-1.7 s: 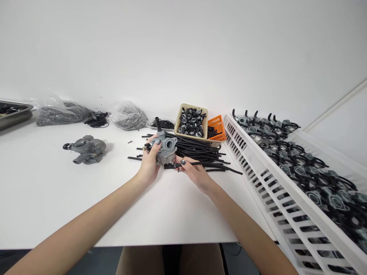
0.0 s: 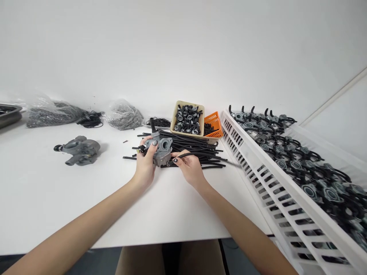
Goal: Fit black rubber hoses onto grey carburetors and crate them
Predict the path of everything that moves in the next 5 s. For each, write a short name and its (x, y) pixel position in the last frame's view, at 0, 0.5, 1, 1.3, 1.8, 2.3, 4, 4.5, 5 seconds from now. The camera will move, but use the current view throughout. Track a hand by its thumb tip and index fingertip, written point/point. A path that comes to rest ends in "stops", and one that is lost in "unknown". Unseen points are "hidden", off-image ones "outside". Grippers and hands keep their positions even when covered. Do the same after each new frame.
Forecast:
grey carburetor: (159, 149) (168, 155) (167, 155) (169, 162) (169, 154) (161, 148) (161, 150) (209, 140) (249, 133)
black rubber hose: (204, 156) (182, 142) (178, 140) (172, 136) (153, 156) (170, 160) (165, 153) hidden hidden
left hand: (156, 141)/(153, 141) (162, 142)/(168, 144) (155, 137)/(171, 142) (160, 146)/(176, 148) (162, 142)/(171, 143) (165, 143)/(157, 133) unknown
right hand: (173, 158)/(175, 160) (171, 164)/(182, 148) (168, 169)/(182, 151) (166, 181)/(178, 144) (175, 163)/(186, 138) (172, 164)/(171, 162) (164, 167)/(173, 141) unknown

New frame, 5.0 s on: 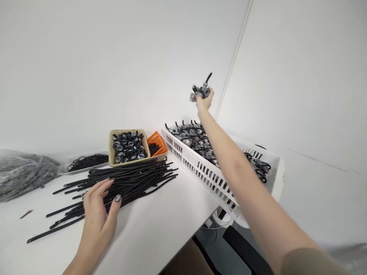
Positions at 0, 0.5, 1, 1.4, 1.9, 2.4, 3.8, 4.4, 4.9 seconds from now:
grey carburetor: (185, 143) (203, 131) (202, 130) stops
grey carburetor: outside outside outside outside outside outside outside (139, 218) (135, 205)
metal cap with black elbow: hidden hidden hidden hidden hidden (129, 144) (144, 175) (145, 176) (136, 183)
left hand: (118, 197)/(114, 180) (123, 201)/(124, 189) (128, 202)/(129, 190) (129, 202)/(132, 191) (129, 205)/(134, 198) (131, 205)/(135, 199) outside (142, 203)/(130, 218) (141, 214)/(134, 190)

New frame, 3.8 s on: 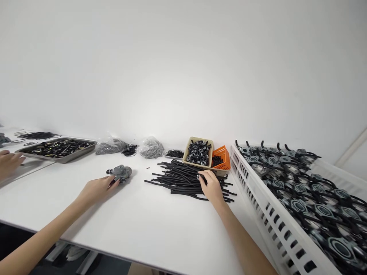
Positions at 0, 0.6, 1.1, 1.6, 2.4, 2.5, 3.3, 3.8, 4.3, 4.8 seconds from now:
grey carburetor: (121, 174) (186, 207) (187, 196) (185, 195) stops
metal cap with black elbow: (201, 178) (201, 179) (192, 179) (192, 181) stops
left hand: (120, 180)/(115, 184) (191, 198)/(181, 202) (188, 206)/(190, 184) (186, 200)/(188, 184) (185, 199)/(187, 185) stops
right hand: (201, 176)/(197, 173) (201, 176)/(197, 174) (192, 178)/(191, 175) (191, 181)/(191, 179) (191, 183)/(189, 182) (191, 182)/(189, 181) (186, 182)/(185, 181) (191, 185)/(195, 185) (186, 186)/(188, 181) (189, 186)/(193, 185)

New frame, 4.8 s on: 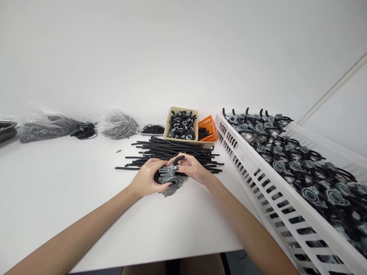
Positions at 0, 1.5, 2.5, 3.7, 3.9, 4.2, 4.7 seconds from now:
right hand: (175, 169)/(179, 166) (174, 165)/(174, 164) (172, 168)/(170, 164) stops

